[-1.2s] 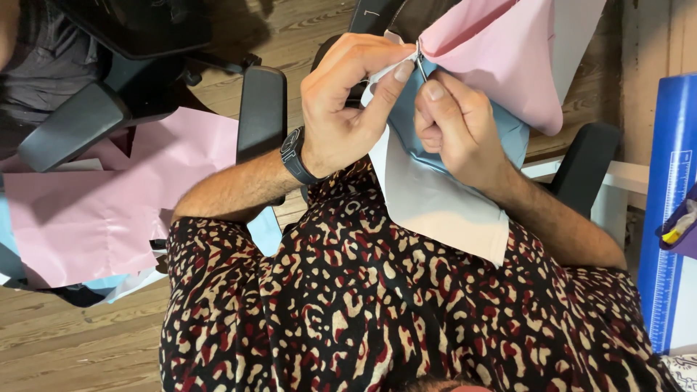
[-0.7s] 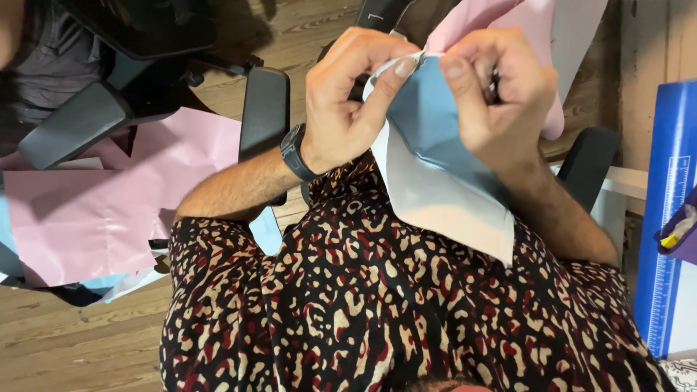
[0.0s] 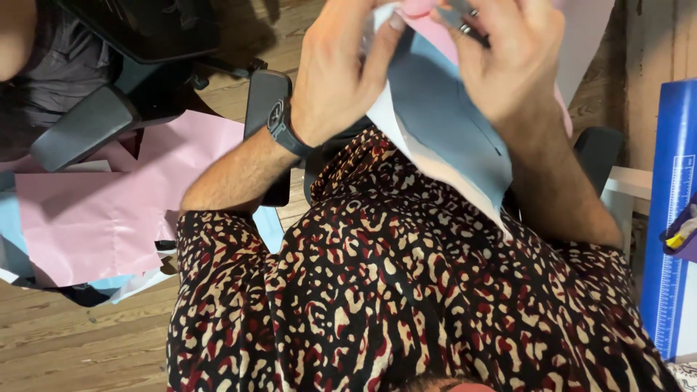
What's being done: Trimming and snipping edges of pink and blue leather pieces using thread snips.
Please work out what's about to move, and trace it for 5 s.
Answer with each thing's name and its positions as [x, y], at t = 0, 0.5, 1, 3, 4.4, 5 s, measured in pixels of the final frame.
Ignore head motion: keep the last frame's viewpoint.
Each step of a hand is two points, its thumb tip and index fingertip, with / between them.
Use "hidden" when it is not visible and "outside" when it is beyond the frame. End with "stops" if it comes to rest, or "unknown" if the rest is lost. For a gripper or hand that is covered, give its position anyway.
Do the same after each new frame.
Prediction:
pink and blue stitched leather piece: [457, 98] [479, 85] [567, 109] [509, 77] [494, 106] [522, 77]
black metal thread snips: [466, 26] [518, 37] hidden hidden hidden [453, 121]
left hand: [394, 24]/[388, 5] [379, 14]/outside [428, 8]/outside [377, 32]/outside [406, 116]/[402, 107] [409, 123]/[417, 98]
right hand: [454, 24]/[455, 0] [478, 68]/[509, 33] [456, 30]/outside [393, 82]/[385, 57] unknown

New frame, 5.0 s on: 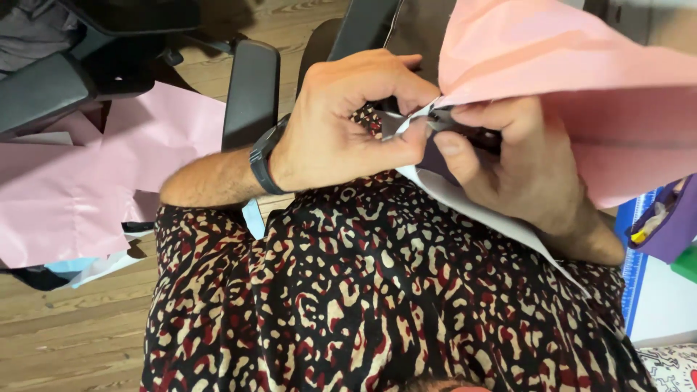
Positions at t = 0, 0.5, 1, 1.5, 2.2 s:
pink and blue stitched leather piece: [544, 93] [549, 100] [556, 104] [559, 104] [564, 108]
black metal thread snips: [466, 128] [463, 127] [463, 126] [465, 129] [467, 143]
right hand: [442, 143]/[475, 106] [441, 134]/[474, 106] [444, 129]/[478, 102] [444, 132]/[472, 111] [443, 140]/[468, 121]

